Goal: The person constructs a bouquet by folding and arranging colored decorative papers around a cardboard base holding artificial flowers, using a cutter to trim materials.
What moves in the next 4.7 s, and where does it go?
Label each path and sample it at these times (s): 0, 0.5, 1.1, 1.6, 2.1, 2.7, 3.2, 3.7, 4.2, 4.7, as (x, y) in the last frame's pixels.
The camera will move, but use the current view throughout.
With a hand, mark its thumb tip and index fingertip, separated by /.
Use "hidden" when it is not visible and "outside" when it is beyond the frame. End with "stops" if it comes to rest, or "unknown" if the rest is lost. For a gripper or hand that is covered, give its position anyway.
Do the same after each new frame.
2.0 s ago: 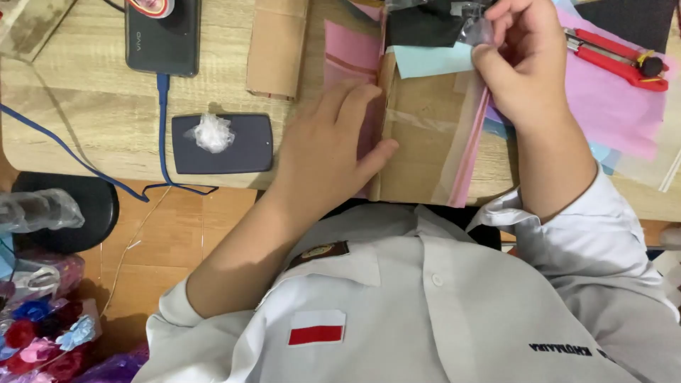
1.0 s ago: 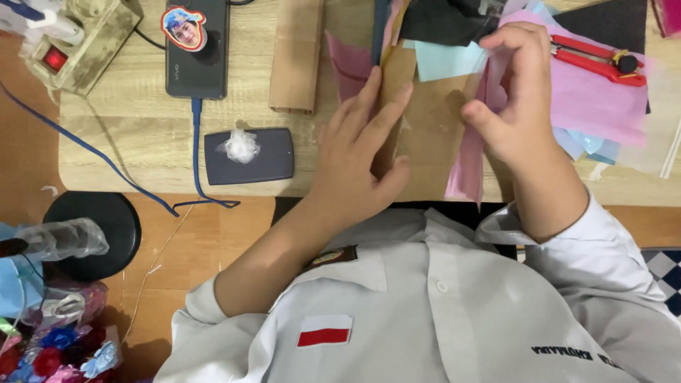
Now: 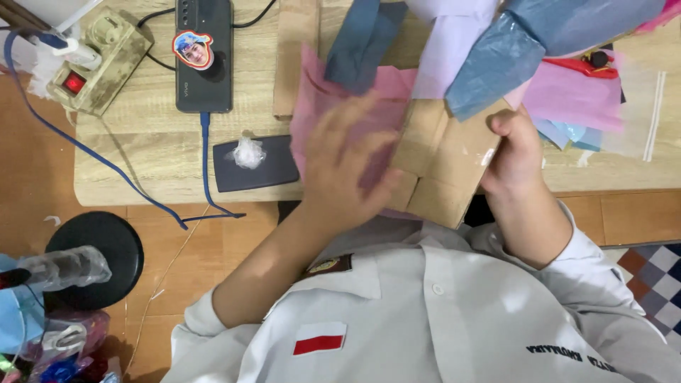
paper-wrapped bouquet with cardboard base: (473, 74) (488, 88) (465, 82) (437, 69) (405, 87) (380, 58) stops
pink wrapping sheet with gold border: (367, 122) (377, 150) (323, 130) stops
slate blue paper sheet: (362, 43) (362, 43) (366, 26) (346, 8) (419, 58) (495, 120) (492, 106) (534, 110) (534, 117) (557, 135)
left hand: (398, 166)/(392, 138) (359, 131)/(335, 89) (335, 76)/(341, 64) (320, 56)/(311, 43) (353, 128)/(354, 99) (418, 186)/(397, 197) (391, 147)/(386, 143) (425, 174)/(459, 112) (445, 195)/(466, 125) (484, 187)/(502, 117)
right hand: (490, 125)/(473, 85) (521, 134)/(495, 101) (492, 126)/(482, 82) (462, 115)/(452, 76) (417, 115)/(419, 68) (482, 149)/(476, 142) (520, 133)/(518, 129) (564, 138)/(553, 153) (552, 165)/(557, 164) (555, 182)/(578, 147)

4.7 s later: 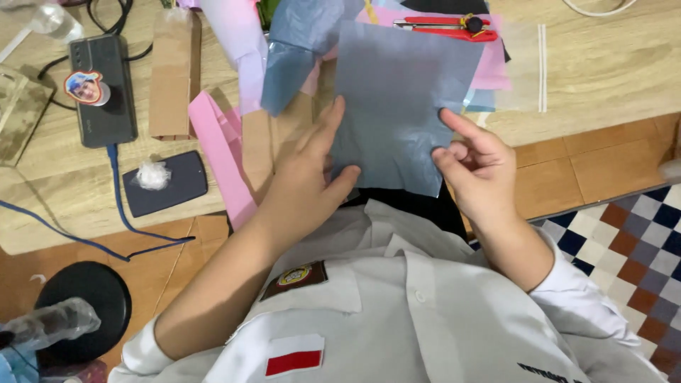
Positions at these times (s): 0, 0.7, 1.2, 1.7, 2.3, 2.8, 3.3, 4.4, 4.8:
pink wrapping sheet with gold border: (226, 154) (226, 154) (226, 154) (226, 154) (226, 154) (226, 154) (226, 154) (224, 182) (215, 172)
slate blue paper sheet: (402, 106) (453, 30) (436, 58) (430, 62) (431, 65) (433, 64) (421, 60) stops
red utility cutter: (447, 28) (465, 34) (478, 38) outside (443, 23) (443, 37) (444, 40) (434, 48) (434, 48)
left hand: (351, 168)/(341, 100) (366, 18)/outside (430, 79)/(416, 37) (431, 93)/(431, 42) (434, 96)/(440, 49) (436, 96)/(448, 51) (405, 127)/(425, 70) (170, 177)/(151, 145) (111, 177)/(101, 146)
right hand: (435, 152)/(445, 114) (481, 23)/(479, 6) (466, 41)/(466, 9) outside (469, 34)/(462, 18) (471, 42)/(458, 32) (472, 41)/(464, 30) (286, 148)/(298, 84) (330, 115)/(315, 92)

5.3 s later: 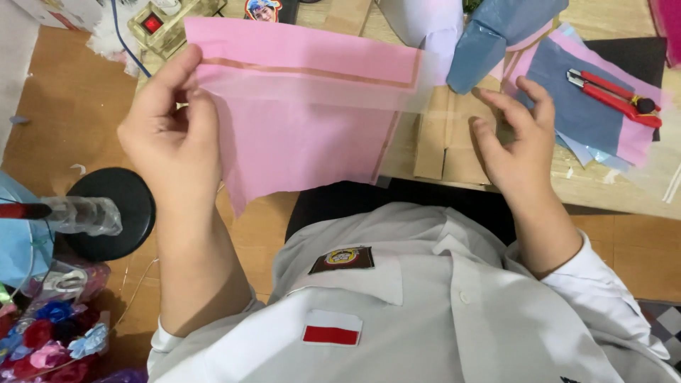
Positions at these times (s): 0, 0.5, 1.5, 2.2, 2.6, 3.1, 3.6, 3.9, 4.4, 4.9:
pink wrapping sheet with gold border: (303, 112) (319, 124) (432, 118) (432, 120) (435, 118) (445, 118) (470, 121) (473, 125) (464, 125) (461, 144)
left hand: (194, 93)/(189, 52) (183, 100)/(176, 68) (302, 135)/(326, 88) (329, 150)/(315, 65) (327, 135)/(311, 51) (336, 152)/(311, 49) (353, 173)/(362, 101) (353, 179)/(354, 96) (353, 190)/(352, 95) (248, 112)/(324, 97)
right hand: (480, 120)/(485, 97) (447, 137)/(454, 117) (645, 71)/(631, 78) (583, 106)/(596, 90) (583, 111)/(614, 60) (574, 131)/(627, 44) (616, 105)/(658, 74) (621, 107)/(673, 58) (637, 103)/(654, 104) (592, 105)/(590, 118)

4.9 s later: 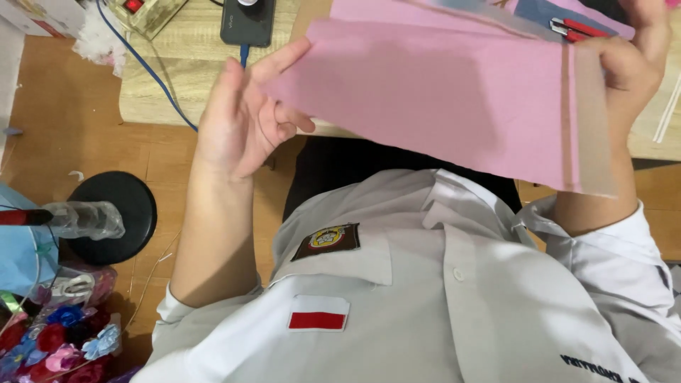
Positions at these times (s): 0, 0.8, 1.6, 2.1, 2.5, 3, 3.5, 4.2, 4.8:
pink wrapping sheet with gold border: (447, 96) (396, 68) (398, 46) (408, 88) (437, 62) (485, 63) (376, 48) (418, 54) (404, 58)
slate blue paper sheet: (548, 13) (548, 13) (548, 13) (548, 13) (548, 13) (548, 13) (548, 13) (628, 6) (636, 9)
red utility cutter: (580, 31) (580, 31) (580, 31) (580, 31) (580, 31) (580, 31) (611, 25) (598, 37) (612, 38)
stack of colored paper scraps: (596, 16) (596, 16) (596, 16) (596, 16) (596, 16) (596, 16) (634, 58) (614, 50) (616, 48)
left hand: (230, 60)/(305, 48) (255, 59)/(259, 85) (242, 69)/(244, 75) (256, 61)/(262, 69) (310, 45)/(293, 29) (395, 58)/outside (325, 31)/outside (362, 42)/(363, 20) (362, 16)/(356, 7)
right hand: (571, 36)/(569, 49) (518, 86)/(514, 95) (548, 71)/(542, 50) (533, 91)/(537, 71) (566, 111)/(584, 52) (607, 119)/(639, 70) (617, 39)/(660, 3) (588, 53)/(617, 32) (600, 60)/(617, 26)

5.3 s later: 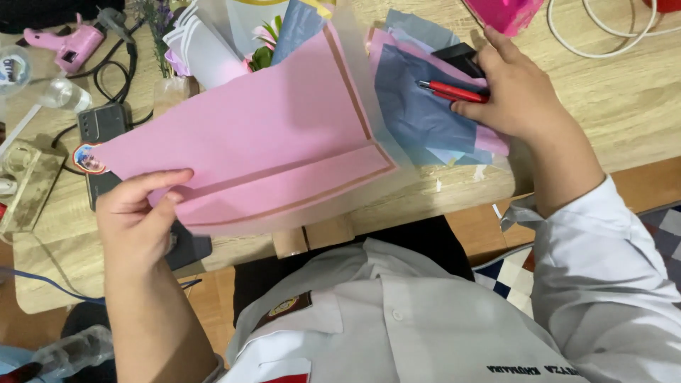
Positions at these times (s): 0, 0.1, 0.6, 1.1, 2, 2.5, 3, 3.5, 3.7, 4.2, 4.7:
paper-wrapped bouquet with cardboard base: (261, 48) (261, 48) (261, 48) (261, 48) (261, 48) (261, 48) (261, 48) (262, 85) (246, 104) (229, 136) (234, 158)
pink wrapping sheet with gold border: (277, 138) (274, 134) (231, 90) (409, 100) (409, 150) (399, 167) stops
slate blue paper sheet: (426, 106) (424, 110) (469, 90) outside (459, 75) (454, 89) (432, 105) (424, 120) stops
red utility cutter: (458, 93) (454, 92) (517, 70) outside (493, 87) (477, 102) (469, 100) (464, 102) (474, 109) stops
stack of colored paper scraps: (452, 110) (449, 110) (489, 87) (661, 87) (484, 105) (477, 116) (465, 122) (458, 123) (462, 137) stops
left hand: (181, 190)/(181, 177) (187, 190)/(188, 176) (165, 158)/(145, 145) (374, 174)/(376, 96) (388, 143)/(360, 58) (379, 119)/(438, 92) (373, 132)/(411, 121) (331, 193)/(339, 157) (276, 171)/(247, 124) (277, 206)/(224, 139) (260, 204)/(246, 154)
right hand: (456, 110)/(474, 37) (453, 109)/(467, 54) (509, 85)/(539, 50) outside (492, 104)/(519, 76) (474, 118)/(498, 60) (465, 117)/(477, 82) (469, 116)/(471, 84) (454, 116)/(473, 70) (309, 192)/(319, 137) (318, 215)/(327, 162)

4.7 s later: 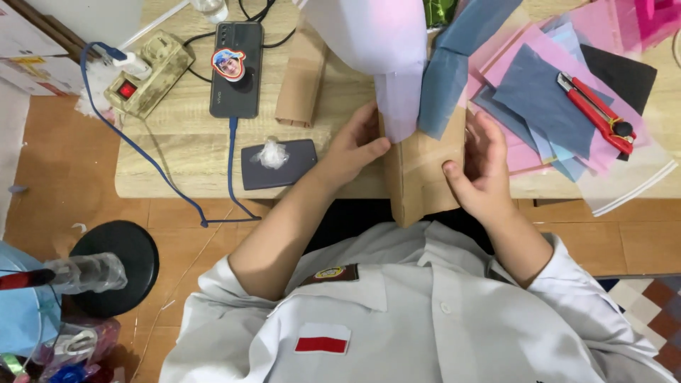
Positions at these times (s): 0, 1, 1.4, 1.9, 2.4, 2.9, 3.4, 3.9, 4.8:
paper-wrapped bouquet with cardboard base: (424, 80) (418, 109) (417, 107) (412, 104) (414, 105) (419, 107) stops
strip of clear tape: hidden (447, 127) (445, 123) (440, 126) (436, 126) (450, 128) (467, 134) (483, 126) (496, 130)
left hand: (393, 142)/(388, 96) (429, 187)/(412, 161) (428, 184)/(412, 158) (425, 186)/(414, 161) (425, 186)/(414, 162) (425, 186)/(415, 162) (429, 185)/(416, 157) (427, 187)/(409, 158) (424, 189)/(404, 159)
right hand: (447, 164)/(481, 114) (461, 146)/(459, 121) (439, 146)/(464, 128) (425, 127)/(449, 123) (440, 119)/(441, 131) (455, 120)/(456, 133) (482, 132)/(475, 141) (504, 127)/(493, 133) (516, 133)/(509, 133)

